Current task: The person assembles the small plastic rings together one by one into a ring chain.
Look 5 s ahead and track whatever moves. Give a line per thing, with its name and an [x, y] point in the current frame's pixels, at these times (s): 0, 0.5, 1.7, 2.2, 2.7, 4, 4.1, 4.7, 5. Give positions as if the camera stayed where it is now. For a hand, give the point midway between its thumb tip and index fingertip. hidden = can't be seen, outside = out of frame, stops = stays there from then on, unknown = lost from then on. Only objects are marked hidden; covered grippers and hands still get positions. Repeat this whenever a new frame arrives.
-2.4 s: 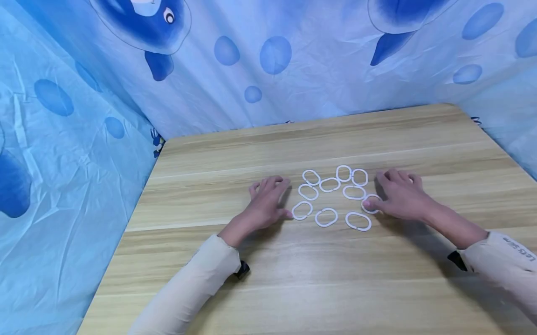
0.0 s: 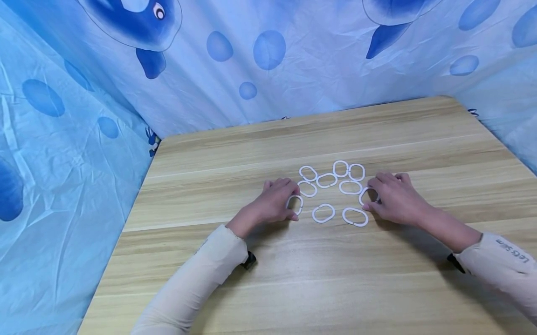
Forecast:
white plastic ring: [294, 205] [296, 204] [300, 200] [302, 197] [305, 195] [308, 196] stops
white plastic ring: [369, 197] [369, 194] [347, 186] [338, 184] [326, 186] [316, 189] stops
left hand: [295, 208] [298, 207] [302, 200] [304, 198] [306, 196] [310, 196] [310, 196] [306, 196] [305, 196]
right hand: [365, 199] [363, 194] [337, 186] [332, 185] [324, 186] [314, 190] stops

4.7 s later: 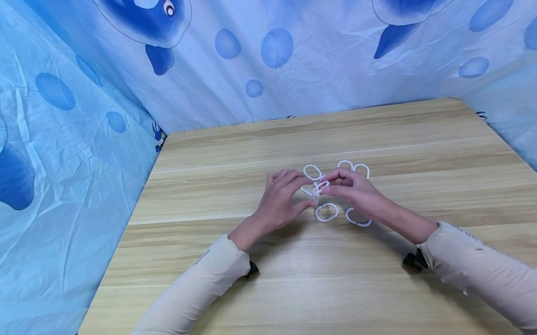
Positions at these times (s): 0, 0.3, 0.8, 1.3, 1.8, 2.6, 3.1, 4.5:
white plastic ring: [315, 193] [316, 193] [317, 195] [306, 196] stops
white plastic ring: [321, 187] [320, 189] [318, 190] [310, 177] stops
white plastic ring: [354, 187] [354, 187] [354, 187] [354, 187] [354, 187] [354, 187] [354, 187] [348, 169]
left hand: [311, 195] [310, 194] [310, 195] [299, 189] [295, 182] stops
right hand: [320, 186] [319, 188] [320, 187] [336, 177] [356, 166] [350, 189] [348, 189] [354, 165]

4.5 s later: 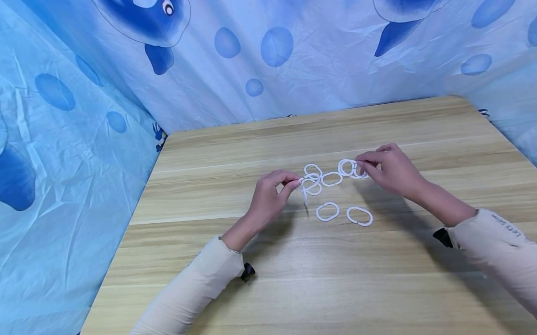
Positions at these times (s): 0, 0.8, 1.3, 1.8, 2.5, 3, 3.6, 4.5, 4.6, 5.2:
white plastic ring: [305, 194] [307, 196] [310, 197] [309, 197] [311, 196] [308, 205] [311, 203] [303, 202] stops
white plastic ring: [310, 178] [311, 179] [313, 179] [314, 182] [311, 185] [306, 188] [305, 189] [307, 186] [306, 186] [300, 185]
white plastic ring: [348, 168] [340, 165] [321, 164] [310, 172] [309, 173] [310, 180] [312, 177] [316, 177] [318, 177] [309, 176]
right hand: [354, 164] [343, 161] [326, 163] [314, 169] [311, 173] [310, 173] [309, 174] [319, 167] [325, 164] [352, 159]

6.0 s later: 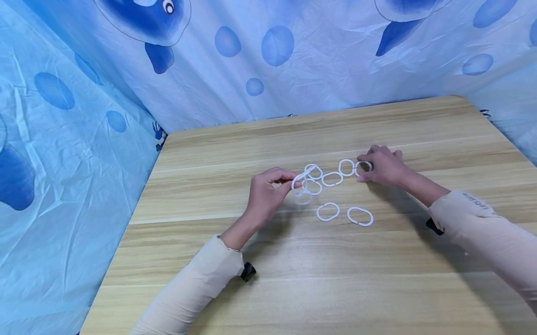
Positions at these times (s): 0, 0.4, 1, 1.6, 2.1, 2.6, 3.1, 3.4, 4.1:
white plastic ring: [303, 195] [303, 195] [304, 195] [302, 194] [302, 195] [302, 196] [302, 196] [300, 196] [313, 206]
white plastic ring: [299, 183] [299, 183] [300, 183] [300, 181] [301, 182] [300, 182] [300, 182] [300, 183] [314, 198]
white plastic ring: [305, 174] [305, 174] [307, 175] [308, 173] [308, 173] [309, 174] [310, 175] [309, 177] [308, 186]
white plastic ring: [363, 169] [363, 169] [365, 171] [357, 156] [345, 159] [330, 167] [324, 171] [322, 173] [316, 175]
right hand: [356, 168] [355, 170] [358, 170] [349, 158] [336, 161] [321, 169] [315, 174] [313, 175] [311, 176]

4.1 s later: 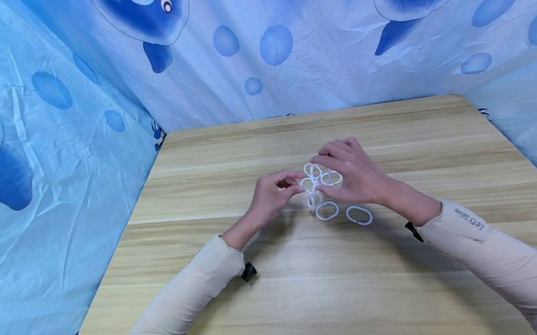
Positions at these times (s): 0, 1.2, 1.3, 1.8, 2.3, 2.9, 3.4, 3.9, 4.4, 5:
white plastic ring: [314, 197] [315, 198] [313, 198] [305, 191] [301, 197] [306, 193] [308, 197] stops
white plastic ring: [346, 167] [346, 167] [346, 167] [346, 167] [346, 167] [346, 167] [348, 167] [349, 164] [338, 154] [326, 153]
right hand: [311, 176] [309, 174] [311, 172] [332, 157] [342, 163] [339, 167] [340, 168] [342, 164] [334, 156] [321, 154]

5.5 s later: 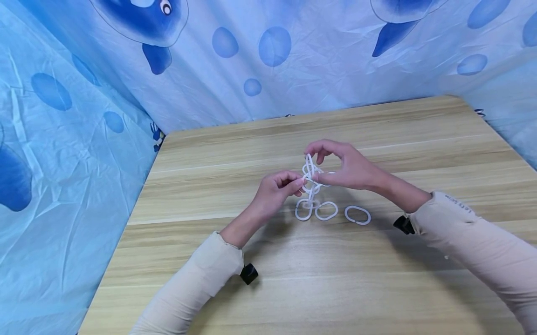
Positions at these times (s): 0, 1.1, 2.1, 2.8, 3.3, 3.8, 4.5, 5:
white plastic ring: [311, 177] [302, 187] stops
white plastic ring: [310, 166] [307, 177] [303, 170] stops
right hand: [306, 167] [303, 179] [316, 156] [330, 169] [325, 181] [326, 180] [329, 179] [328, 175]

